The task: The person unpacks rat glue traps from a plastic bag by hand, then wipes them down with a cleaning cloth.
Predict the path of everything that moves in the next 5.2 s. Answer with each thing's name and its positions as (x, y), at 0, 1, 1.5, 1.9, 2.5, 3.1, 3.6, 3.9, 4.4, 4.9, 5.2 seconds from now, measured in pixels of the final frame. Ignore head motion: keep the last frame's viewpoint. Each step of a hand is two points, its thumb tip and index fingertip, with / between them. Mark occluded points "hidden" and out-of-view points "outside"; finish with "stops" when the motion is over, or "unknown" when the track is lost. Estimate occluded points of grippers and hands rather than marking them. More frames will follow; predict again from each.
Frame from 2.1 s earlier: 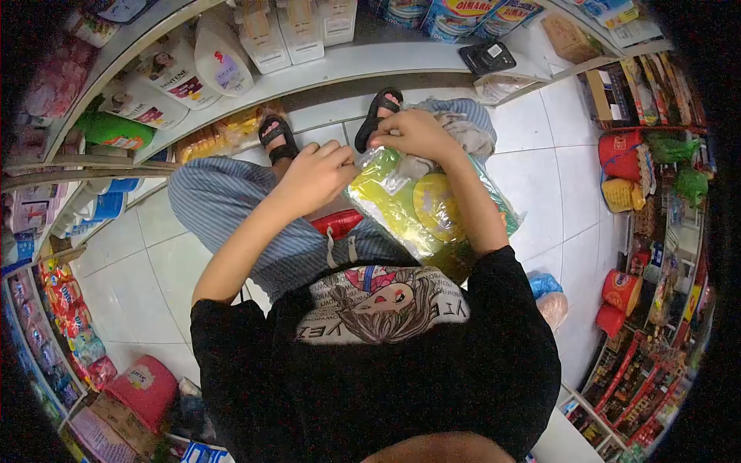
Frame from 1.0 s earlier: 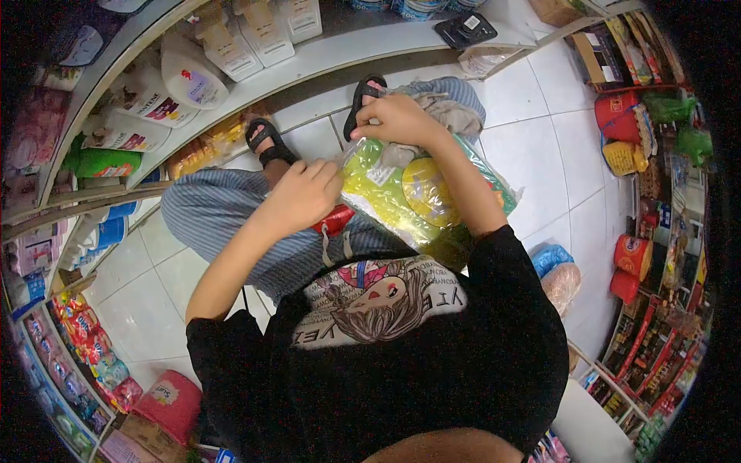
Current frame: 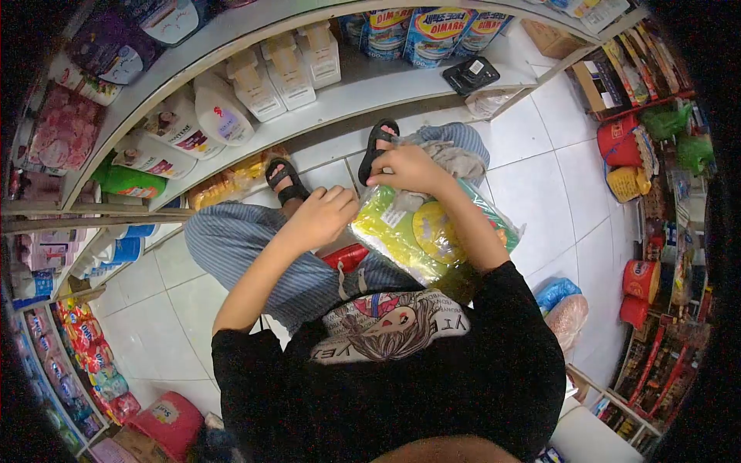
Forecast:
left hand: (350, 219)/(350, 211) (336, 235)/(346, 227) (346, 227)/(352, 220) (343, 228)/(350, 221) (341, 221)/(343, 219) (360, 222)/(340, 228) (355, 218)/(347, 222) (352, 217)/(347, 225) (344, 211)/(343, 217) (318, 201)/(314, 207) (313, 196)/(308, 203)

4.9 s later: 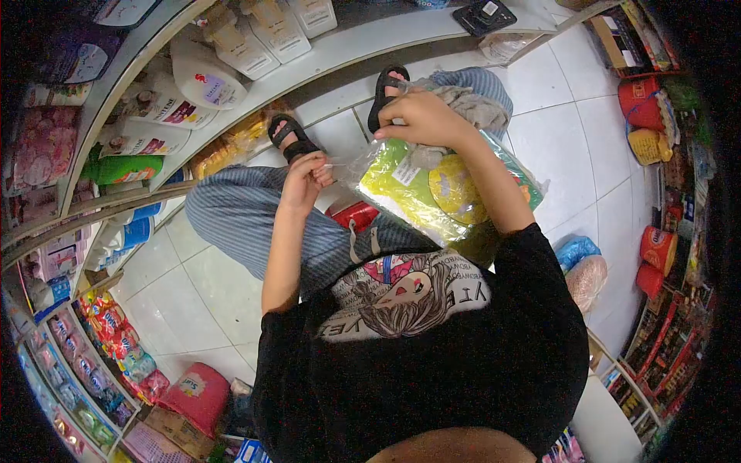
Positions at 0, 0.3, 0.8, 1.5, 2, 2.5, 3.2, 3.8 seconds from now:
green and yellow rat glue traps in clear plastic bag: (447, 192) (448, 192) (449, 191) (446, 193) (445, 196) (430, 200) (321, 267) (340, 228)
grey cleaning cloth: (472, 112) (471, 112) (469, 110) (466, 110) (453, 109) (472, 94) (447, 244) (366, 281)
left hand: (320, 159)/(316, 165) (314, 153)/(309, 161) (313, 135)/(316, 143) (350, 157)/(361, 155) (352, 161)/(357, 158) (299, 154)/(316, 164) (222, 257)/(241, 265) (245, 218)/(265, 225)
right hand: (380, 139)/(392, 128) (381, 138)/(393, 129) (383, 136)/(388, 129) (384, 135)/(390, 128) (371, 156)/(391, 134) (355, 159)/(363, 134) (327, 295)/(334, 286) (345, 249)/(341, 243)

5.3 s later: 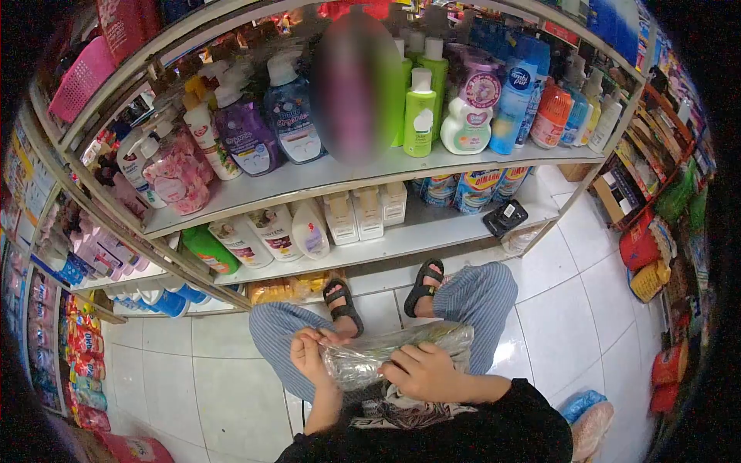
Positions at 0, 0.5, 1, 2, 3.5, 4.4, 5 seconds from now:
green and yellow rat glue traps in clear plastic bag: (396, 355) (402, 351) (403, 352) (306, 397) (301, 378) (297, 373) (292, 378)
grey cleaning cloth: (399, 399) (414, 382) (420, 382) (351, 426) (342, 403) (338, 399) (334, 400)
left hand: (302, 335)/(318, 339) (332, 333)/(364, 338) (349, 355)/(366, 357) (222, 378)/(248, 392) (233, 378)/(249, 373) (213, 358)/(226, 365) (219, 368)/(230, 362)
right hand: (392, 375)/(392, 370) (405, 363)/(406, 357) (406, 358)/(411, 353) (302, 392)/(316, 380) (297, 364)/(309, 358) stops

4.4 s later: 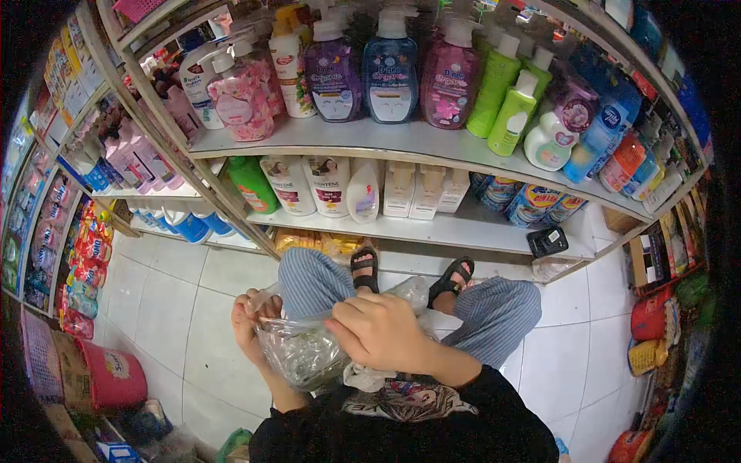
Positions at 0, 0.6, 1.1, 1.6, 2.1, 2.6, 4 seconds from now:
green and yellow rat glue traps in clear plastic bag: (330, 339) (325, 344) (327, 341) (349, 315) (348, 324) (352, 323) (351, 318)
grey cleaning cloth: (367, 377) (364, 378) (367, 374) (402, 328) (402, 342) (403, 345) (383, 352)
left hand: (239, 301)/(252, 312) (245, 314)/(258, 310) (244, 301)/(244, 293) (205, 289)/(209, 289) (320, 272)/(314, 247) (328, 278)/(344, 274) (279, 286)/(282, 288)
right hand: (334, 327)/(346, 323) (331, 326)/(345, 325) (334, 327)/(343, 321) (393, 271)/(401, 280) (398, 284)/(406, 294) (396, 292)/(394, 287) (404, 331)/(403, 314)

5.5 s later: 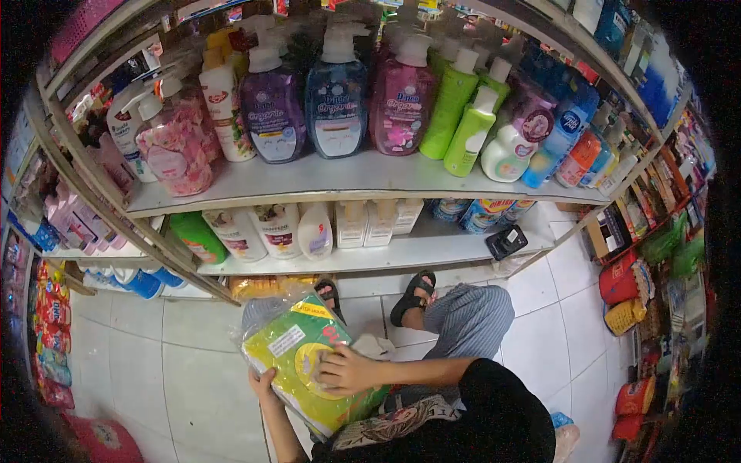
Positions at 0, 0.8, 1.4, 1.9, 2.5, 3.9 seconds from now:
grey cleaning cloth: (368, 350) (356, 352) (335, 338) (350, 353) (367, 359) (357, 333)
right hand: (329, 391)/(319, 376) (316, 398)/(312, 385) (281, 369)/(279, 358) (340, 357)/(338, 346) (349, 413)/(342, 404) (298, 339)/(299, 329)

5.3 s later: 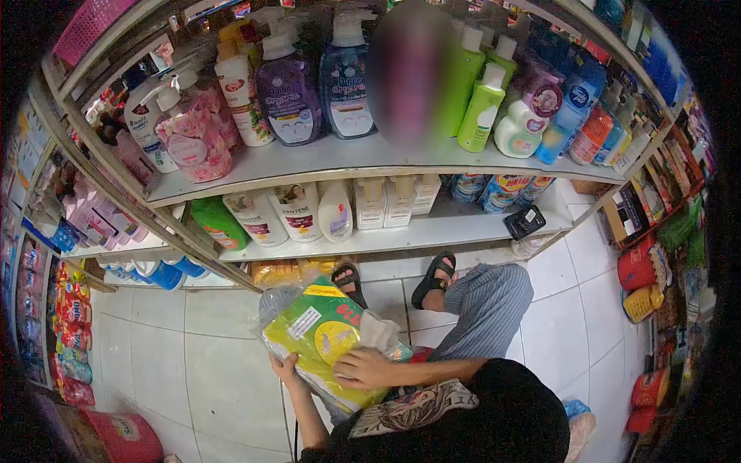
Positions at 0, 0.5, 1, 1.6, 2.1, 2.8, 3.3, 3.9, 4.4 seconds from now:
grey cleaning cloth: (376, 336) (373, 326) (386, 342) (367, 309) (396, 328) (369, 332) (367, 332) (379, 336) (358, 315)
right hand: (341, 379)/(339, 370) (338, 313)/(338, 304) (352, 386)/(348, 377) (308, 327)/(308, 317) (369, 373)/(365, 364) (332, 376)/(331, 365) (346, 329)/(346, 320) (360, 385)/(357, 378) (306, 349)/(305, 337)

